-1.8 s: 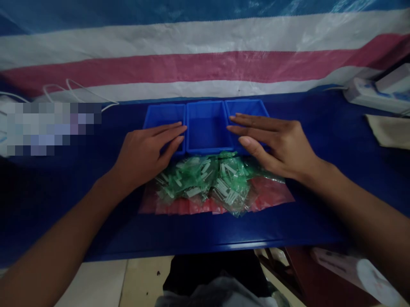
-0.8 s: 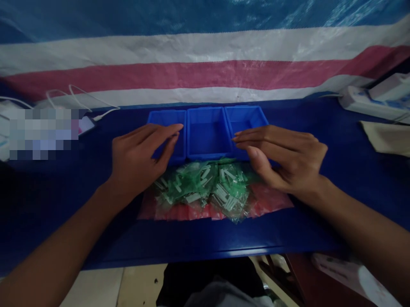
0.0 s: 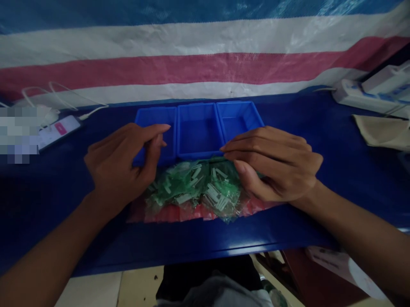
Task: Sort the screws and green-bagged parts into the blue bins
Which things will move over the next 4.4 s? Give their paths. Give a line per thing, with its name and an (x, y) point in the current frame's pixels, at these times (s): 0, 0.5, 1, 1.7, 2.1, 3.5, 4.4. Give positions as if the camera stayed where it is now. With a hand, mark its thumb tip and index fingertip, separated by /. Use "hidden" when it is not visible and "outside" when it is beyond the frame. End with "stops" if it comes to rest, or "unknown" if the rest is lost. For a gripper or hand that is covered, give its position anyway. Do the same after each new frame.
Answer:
left hand: (156, 136)/(169, 126) (161, 142)/(173, 129) (179, 152)/(189, 145) (179, 152)/(190, 143) (169, 133)/(177, 129) (168, 135)/(185, 126) (157, 139)/(174, 140)
right hand: (232, 159)/(228, 170) (222, 170)/(218, 172) (221, 152)/(211, 145) (220, 154)/(212, 148) (226, 155)/(216, 158) (209, 144)/(217, 158) (219, 194)/(216, 189)

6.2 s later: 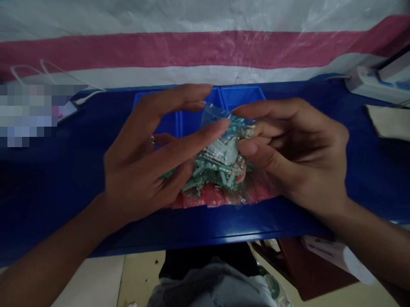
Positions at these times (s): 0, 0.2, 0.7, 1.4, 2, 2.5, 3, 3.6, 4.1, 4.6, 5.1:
green bag of white parts: (222, 143) (215, 155) (240, 130) (204, 148) (225, 146) (213, 145) (224, 154) (241, 131) stops
green bag of white parts: hidden hidden hidden hidden hidden hidden hidden hidden hidden (232, 128) (213, 135)
left hand: (188, 151)/(252, 125) (196, 153)/(204, 142) unknown
right hand: (233, 150)/(233, 119) (242, 149)/(220, 129) (238, 148)/(224, 141) (234, 154)/(211, 153) (235, 153)/(239, 115) (230, 148)/(235, 121) (233, 153)/(231, 154) (238, 128)/(240, 130) (235, 137)/(237, 144) (250, 124)/(262, 122) (238, 145)/(231, 132)

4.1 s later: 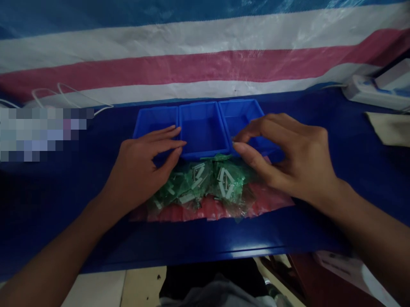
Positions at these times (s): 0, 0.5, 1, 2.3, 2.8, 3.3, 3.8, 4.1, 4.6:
green bag of white parts: hidden hidden hidden (213, 177) hidden hidden (209, 137) (241, 119) (237, 136)
left hand: (180, 148)/(190, 145) (188, 156)/(192, 132) (192, 152)/(191, 143) (201, 162)/(199, 123) unknown
right hand: (232, 151)/(235, 157) (244, 141)/(255, 141) (234, 161)/(225, 151) (233, 174)/(210, 163) (227, 165)/(223, 144) (228, 167)/(223, 157) (237, 138)/(239, 131) (250, 114)/(247, 109) (231, 136)/(233, 140)

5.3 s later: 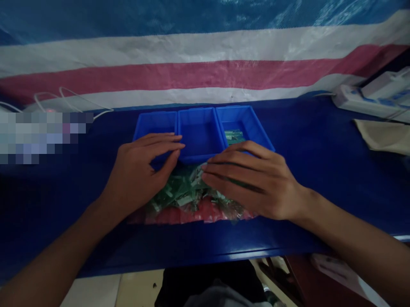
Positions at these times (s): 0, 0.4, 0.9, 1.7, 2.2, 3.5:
green bag of white parts: (197, 177) (224, 146) (210, 156) (212, 161) (206, 159) (232, 131)
left hand: (179, 149)/(188, 148) (185, 165)/(206, 138) (185, 155)/(189, 155) (195, 163)/(205, 167) (192, 157)/(190, 129) (175, 142)/(184, 139)
right hand: (214, 180)/(206, 185) (236, 147)/(239, 129) (233, 167)/(214, 141) (230, 166)/(218, 153) (229, 166)/(214, 152) (224, 143)/(221, 129)

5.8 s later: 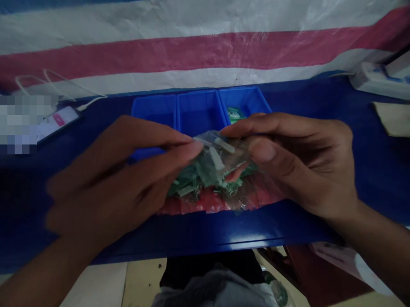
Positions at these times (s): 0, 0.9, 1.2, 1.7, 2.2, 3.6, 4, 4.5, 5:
green bag of white parts and screws: (219, 155) (211, 144) (246, 108) (241, 122) (241, 122) (241, 122) (241, 122) hidden hidden
green bag of white parts: (222, 172) (222, 172) (222, 172) (222, 172) (222, 172) (205, 148) (206, 156) (253, 107) (239, 121)
right hand: (234, 151)/(229, 138) (228, 151)/(222, 127) (256, 110)/(255, 88) (247, 125)/(240, 124) (229, 141)/(219, 130) (232, 157)/(218, 138) (238, 160)/(212, 162) (266, 97)/(266, 99) (244, 117)/(243, 124)

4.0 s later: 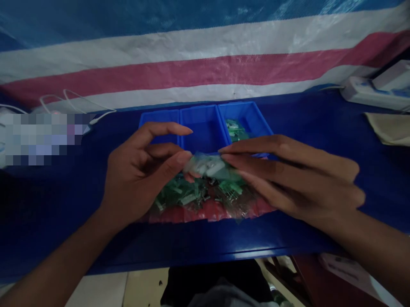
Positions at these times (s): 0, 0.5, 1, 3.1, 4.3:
green bag of white parts: (208, 166) (251, 120) (238, 132) (238, 132) hidden
green bag of white parts: hidden (229, 177) (229, 177) (208, 153) (235, 129)
left hand: (194, 153)/(193, 130) (178, 139)/(179, 131) (177, 140)/(180, 134) (192, 153)/(188, 148) (179, 141)/(186, 131)
right hand: (236, 170)/(213, 172) (262, 111)/(262, 112) (242, 130)/(242, 135) (230, 163)/(220, 141) (231, 135)/(228, 133)

